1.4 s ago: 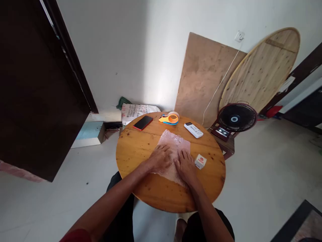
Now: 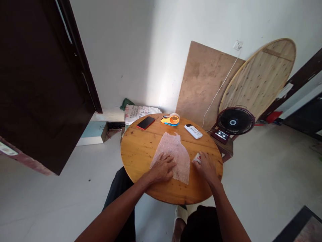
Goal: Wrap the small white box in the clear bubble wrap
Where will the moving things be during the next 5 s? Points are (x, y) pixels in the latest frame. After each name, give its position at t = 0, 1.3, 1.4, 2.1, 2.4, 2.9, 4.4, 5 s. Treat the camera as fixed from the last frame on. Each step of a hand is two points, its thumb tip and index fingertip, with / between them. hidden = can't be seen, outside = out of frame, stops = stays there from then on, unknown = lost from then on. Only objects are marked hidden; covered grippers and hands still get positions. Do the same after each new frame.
small white box with red logo: (198, 159) (177, 155) (175, 154) (174, 154) (174, 154) (174, 154) (175, 152) (178, 155)
clear pinkish bubble wrap sheet: (172, 157) (172, 157) (172, 157) (172, 157) (172, 157) (172, 157) (172, 149) (173, 147)
left hand: (172, 173)/(178, 165) (167, 164)/(167, 165) (167, 164)/(167, 165) (166, 164)/(167, 165) (166, 163)/(167, 164) (167, 178)/(173, 165) (171, 157)/(174, 154) (173, 153)/(175, 153)

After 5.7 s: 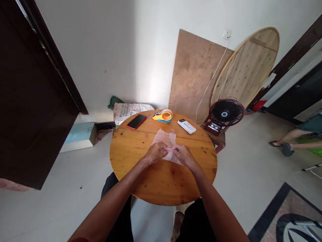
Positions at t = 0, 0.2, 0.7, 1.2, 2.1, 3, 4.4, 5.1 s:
clear pinkish bubble wrap sheet: (167, 146) (166, 149) (166, 150) (166, 151) (166, 153) (166, 153) (168, 155) (171, 155)
left hand: (168, 153)/(168, 151) (168, 156)/(167, 156) (168, 157)/(168, 157) (168, 157)/(168, 156) (166, 154)/(167, 153) (155, 155)/(153, 158) (161, 153)/(161, 154) (165, 161)/(164, 163)
right hand: (174, 151)/(172, 153) (174, 155)/(172, 157) (174, 156)/(173, 158) (175, 158)/(174, 153) (172, 156)/(172, 159) (170, 157)/(174, 160) (166, 158)/(170, 158) (171, 157)/(170, 158)

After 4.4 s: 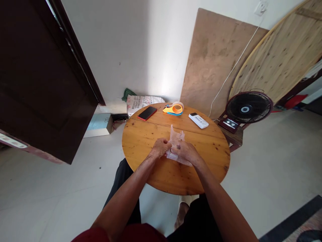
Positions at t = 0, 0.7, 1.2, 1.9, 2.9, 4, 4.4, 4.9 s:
left hand: (169, 145)/(169, 146) (172, 153)/(172, 155) (173, 155)/(173, 154) (174, 154)/(177, 154) (173, 153)/(174, 148) (173, 153)/(174, 153) (173, 154)/(181, 148) (173, 154)/(179, 148)
right hand: (174, 150)/(178, 150) (179, 150)/(178, 151) (186, 154)/(187, 157) (186, 152)/(190, 146) (179, 147)/(181, 139) (181, 145)/(176, 139) (181, 143)/(176, 137) (184, 138)/(181, 133)

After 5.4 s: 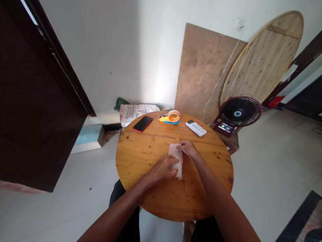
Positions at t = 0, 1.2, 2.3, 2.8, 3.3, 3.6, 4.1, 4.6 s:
clear pinkish bubble wrap sheet: (176, 159) (176, 160) (174, 170) (174, 172) (175, 171) stops
left hand: (174, 170)/(180, 162) (174, 170)/(174, 161) (170, 171)/(173, 167) (171, 176)/(174, 167) (175, 168)/(174, 167) (176, 166)/(178, 161) (176, 166)/(175, 157) (176, 167)/(176, 158)
right hand: (177, 147)/(180, 149) (180, 150)/(182, 152) (181, 179)/(174, 176) (179, 180)/(172, 175) (179, 171)/(177, 159) (175, 171)/(178, 155) (175, 168)/(178, 153) (180, 165)/(182, 151)

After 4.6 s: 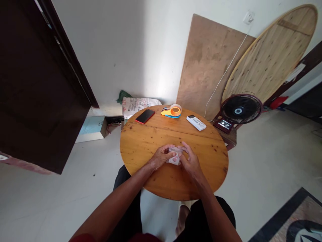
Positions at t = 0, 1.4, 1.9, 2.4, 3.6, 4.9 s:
left hand: (176, 154)/(176, 148) (174, 155)/(175, 148) (173, 151)/(174, 147) (171, 149)/(174, 146) stops
right hand: (180, 154)/(182, 142) (178, 154)/(173, 152) (177, 158)/(174, 151) (178, 156)/(175, 150) (178, 158)/(177, 150) (177, 151)/(173, 150)

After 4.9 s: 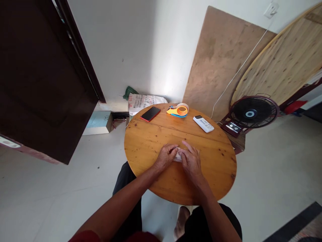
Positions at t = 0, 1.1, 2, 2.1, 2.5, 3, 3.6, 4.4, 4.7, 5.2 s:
left hand: (177, 149)/(179, 147) (175, 152)/(180, 150) (169, 150)/(172, 147) (169, 150)/(172, 147) (171, 150)/(173, 148) (174, 150)/(175, 147) (179, 153)/(178, 152) (175, 155)/(179, 151) (175, 155)/(179, 150) (175, 156)/(182, 150)
right hand: (183, 152)/(178, 150) (183, 157)/(180, 150) (191, 156)/(190, 153) (190, 157)/(189, 153) (186, 156)/(187, 150) (187, 149)/(187, 144) (182, 143)/(180, 145) (181, 157)/(176, 151) (181, 157)/(179, 152) (181, 157)/(180, 152)

